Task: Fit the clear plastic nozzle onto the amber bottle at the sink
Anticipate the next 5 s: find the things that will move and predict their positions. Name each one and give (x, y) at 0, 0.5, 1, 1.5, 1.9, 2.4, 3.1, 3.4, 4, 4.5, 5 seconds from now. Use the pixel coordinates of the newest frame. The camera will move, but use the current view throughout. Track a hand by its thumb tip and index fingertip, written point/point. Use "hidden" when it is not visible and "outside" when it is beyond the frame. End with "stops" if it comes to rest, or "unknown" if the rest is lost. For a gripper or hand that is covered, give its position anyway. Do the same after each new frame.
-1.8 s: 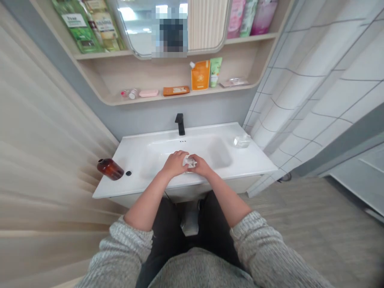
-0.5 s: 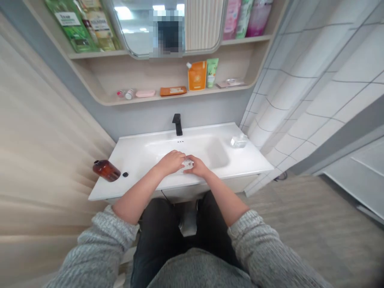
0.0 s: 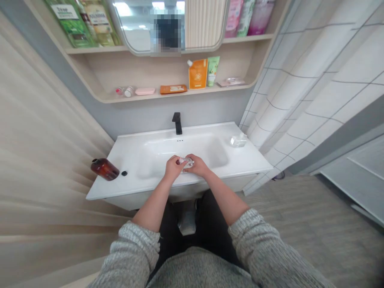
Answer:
amber bottle: (106, 170) (106, 170) (106, 170) (106, 170) (106, 170) (106, 170) (106, 170) (109, 170) (154, 165) (178, 162) (180, 160)
small black cap: (124, 173) (124, 173) (124, 173) (124, 173) (125, 169) (126, 164) (94, 162) (95, 164) (151, 159) (176, 156) (173, 158)
clear plastic bottle: (188, 163) (192, 158) (243, 161) (241, 154) stops
clear plastic pump nozzle: (181, 161) (189, 156) hidden hidden hidden hidden hidden hidden hidden hidden hidden
left hand: (186, 162)/(183, 163) (170, 171)/(169, 170) (169, 171)/(170, 172) (167, 169)/(169, 167) (128, 175)/(130, 167) (126, 165)/(124, 164) (100, 160)/(94, 159) (101, 161)/(96, 161) (160, 161)/(150, 155) (178, 160)/(174, 155) (169, 156)/(169, 155)
right hand: (183, 171)/(186, 160) (189, 160)/(196, 152) (241, 156)/(254, 156) (241, 156)/(249, 154) (192, 171)/(191, 169) (193, 170)/(192, 170) (194, 167)/(193, 168) (194, 167)/(193, 168) (185, 171)/(186, 164) (177, 169)/(178, 158) (183, 169)/(182, 155)

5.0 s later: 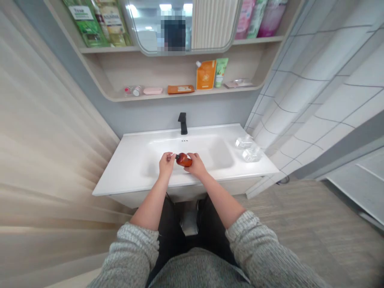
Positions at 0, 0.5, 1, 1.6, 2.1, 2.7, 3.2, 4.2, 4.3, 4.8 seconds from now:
amber bottle: (184, 160) (185, 161) (185, 162) (218, 157) (259, 160) (256, 158) (256, 156) (192, 161) (191, 163) (189, 164)
small black cap: (178, 158) (177, 158) (178, 160) (222, 153) (266, 153) (264, 149) (263, 149) (189, 159) (187, 161) (185, 161)
left hand: (174, 156)/(174, 155) (176, 160)/(177, 155) (178, 157)/(178, 158) (179, 158)/(180, 158) (181, 161)/(182, 162) (180, 163)/(182, 164) (181, 163)/(182, 165) (185, 163)/(185, 156) (186, 164)/(188, 159) (185, 160)/(182, 162)
right hand: (187, 169)/(186, 155) (189, 169)/(187, 156) (189, 169)/(187, 156) (210, 163)/(219, 154) (249, 164)/(260, 161) (246, 178)/(249, 181) (251, 158)/(273, 152) (192, 168)/(192, 155) (191, 168)/(190, 158) (189, 170)/(186, 158)

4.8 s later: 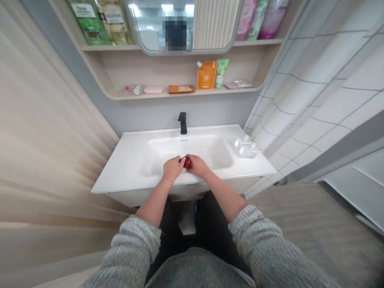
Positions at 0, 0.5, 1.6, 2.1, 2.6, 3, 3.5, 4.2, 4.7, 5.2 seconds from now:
amber bottle: (188, 163) (189, 164) (188, 164) (187, 163) (187, 163) (187, 162) (189, 159) (176, 153) (124, 162) (124, 162)
small black cap: (184, 161) (183, 161) (183, 161) (171, 156) (152, 151) (140, 148) stops
left hand: (184, 159)/(181, 161) (185, 162)/(182, 162) (183, 163)/(183, 160) (172, 156)/(173, 158) unknown
right hand: (189, 169)/(185, 158) (189, 168)/(186, 159) (189, 168)/(187, 159) (189, 170)/(187, 158) (188, 171)/(186, 157) (189, 170)/(186, 157) (188, 168)/(188, 154) (190, 159)/(191, 150) (190, 159)/(190, 155) (196, 160)/(196, 155)

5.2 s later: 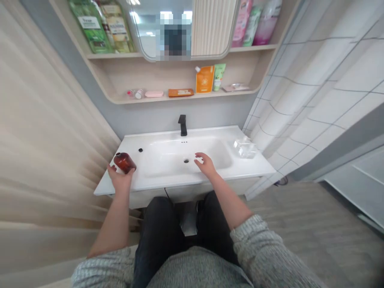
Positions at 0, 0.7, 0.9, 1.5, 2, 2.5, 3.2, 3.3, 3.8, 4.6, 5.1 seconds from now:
clear plastic bottle: (247, 150) (249, 150) (247, 151) (191, 161) (187, 165) stops
right hand: (196, 160)/(196, 156) (240, 152)/(256, 150) (239, 154)/(251, 153) (189, 167)/(192, 158) (184, 172)/(186, 161) stops

